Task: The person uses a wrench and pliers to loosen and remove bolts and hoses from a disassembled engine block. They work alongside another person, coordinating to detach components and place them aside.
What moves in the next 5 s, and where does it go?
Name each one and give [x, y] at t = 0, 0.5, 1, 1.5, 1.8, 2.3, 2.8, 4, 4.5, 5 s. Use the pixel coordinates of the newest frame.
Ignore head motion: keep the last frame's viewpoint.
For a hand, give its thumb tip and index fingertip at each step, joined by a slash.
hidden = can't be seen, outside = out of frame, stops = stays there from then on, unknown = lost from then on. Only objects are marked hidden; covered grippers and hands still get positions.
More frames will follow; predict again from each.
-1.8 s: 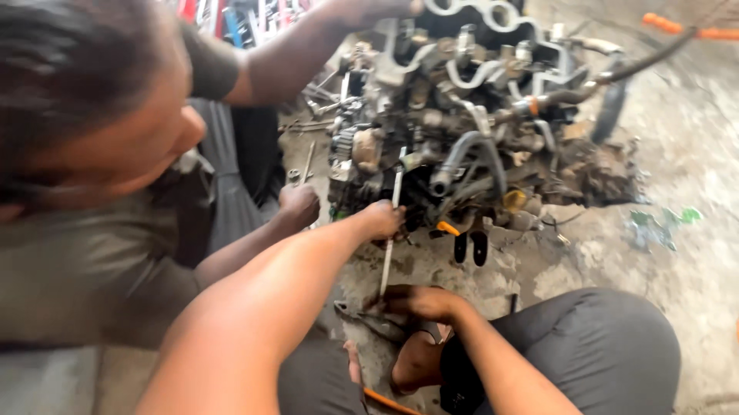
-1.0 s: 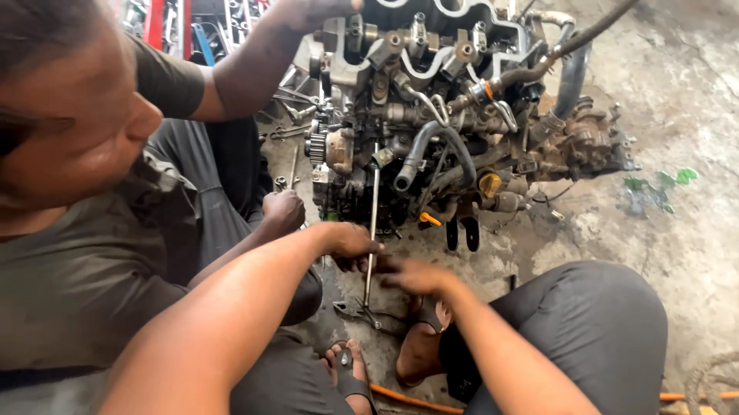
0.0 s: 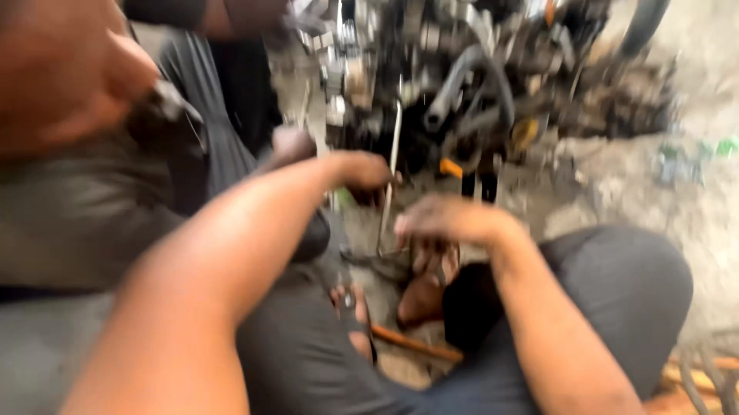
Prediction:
steel T-handle socket wrench: [390, 180] [390, 181] [395, 185] [390, 182] [396, 186] [401, 187] [360, 211] [362, 204] stops
left hand: [400, 180]/[391, 202] [400, 175]/[392, 196] [404, 171]/[396, 193] [403, 165]/[395, 189] [406, 162]/[398, 187] [412, 157]/[405, 185] [388, 188]/[376, 211] [381, 194]/[376, 208] [386, 191]/[372, 209] [387, 191]/[374, 209]
right hand: [406, 230]/[409, 241] [405, 221]/[401, 243] [408, 234]/[411, 249] [411, 260]/[399, 258] [403, 272]/[374, 233] [420, 224]/[435, 233] [416, 124]/[424, 114] [410, 79]/[435, 87] [410, 80]/[441, 89] [410, 81]/[437, 84]

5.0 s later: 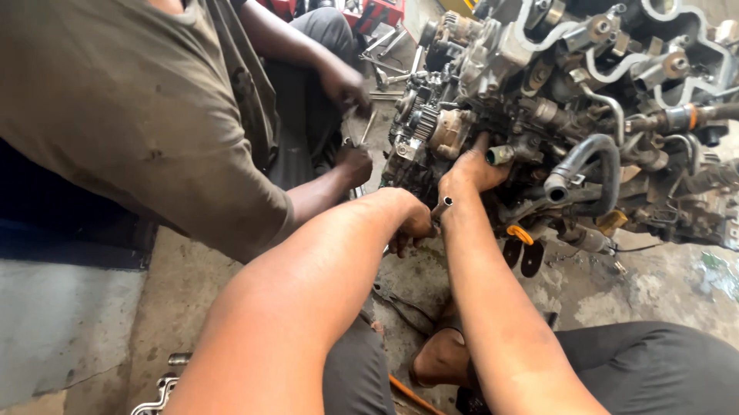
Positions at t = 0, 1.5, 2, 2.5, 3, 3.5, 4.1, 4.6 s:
steel T-handle socket wrench: [404, 236] [378, 244] stops
left hand: [436, 233]/[415, 247] [396, 246]/[388, 252] [414, 242]/[386, 254] [412, 242]/[383, 253] [401, 247]/[391, 256] [405, 248]/[396, 255] [417, 246]/[398, 257] [410, 247]/[395, 256]
right hand: [485, 131]/[508, 140] [471, 137]/[488, 151] [470, 137]/[490, 150] [462, 139]/[483, 161] [469, 140]/[482, 155] [472, 140]/[493, 159] [475, 143]/[479, 155] [473, 140]/[485, 165]

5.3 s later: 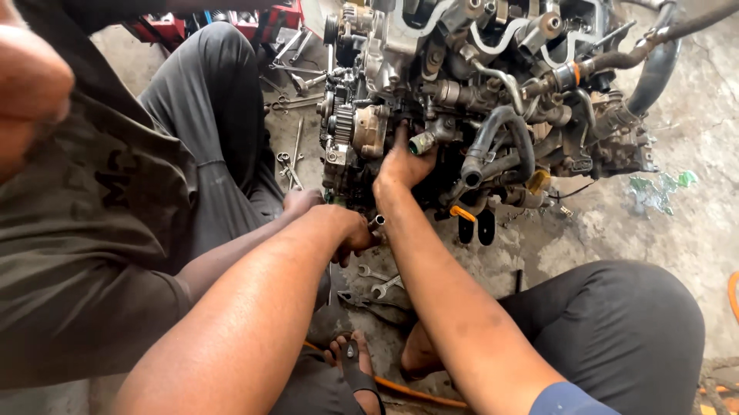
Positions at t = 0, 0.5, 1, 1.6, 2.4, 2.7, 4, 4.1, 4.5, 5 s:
steel T-handle socket wrench: [349, 248] [350, 248] [351, 249] [348, 249] [343, 254] [346, 255] [359, 231] [367, 232] [357, 221] [358, 220]
left hand: [380, 241]/[359, 257] [380, 241]/[358, 259] [377, 243]/[359, 259] [384, 241]/[355, 258] [378, 245]/[346, 259] [381, 243]/[349, 263] [403, 205]/[389, 230] [404, 205]/[390, 229] [352, 159]/[352, 178] [356, 177]/[351, 182]
right hand: [402, 127]/[428, 132] [405, 127]/[430, 132] [408, 126]/[429, 138] [405, 125]/[429, 132] [411, 178]/[416, 182] [379, 243]/[388, 238] [336, 270]/[348, 270] [341, 274]/[344, 282] [358, 300]/[376, 256] [360, 284]/[364, 265]

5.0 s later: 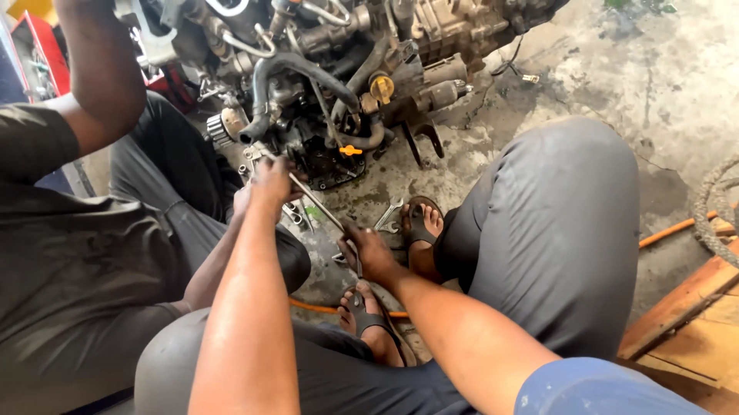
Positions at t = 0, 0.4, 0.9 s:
steel T-handle socket wrench: [308, 194] [325, 194] [320, 176]
left hand: [283, 159]/[288, 165] [321, 174]/[323, 168] [327, 162]/[315, 147]
right hand: [337, 246]/[337, 228] [330, 256]/[327, 246] [331, 233]/[324, 233]

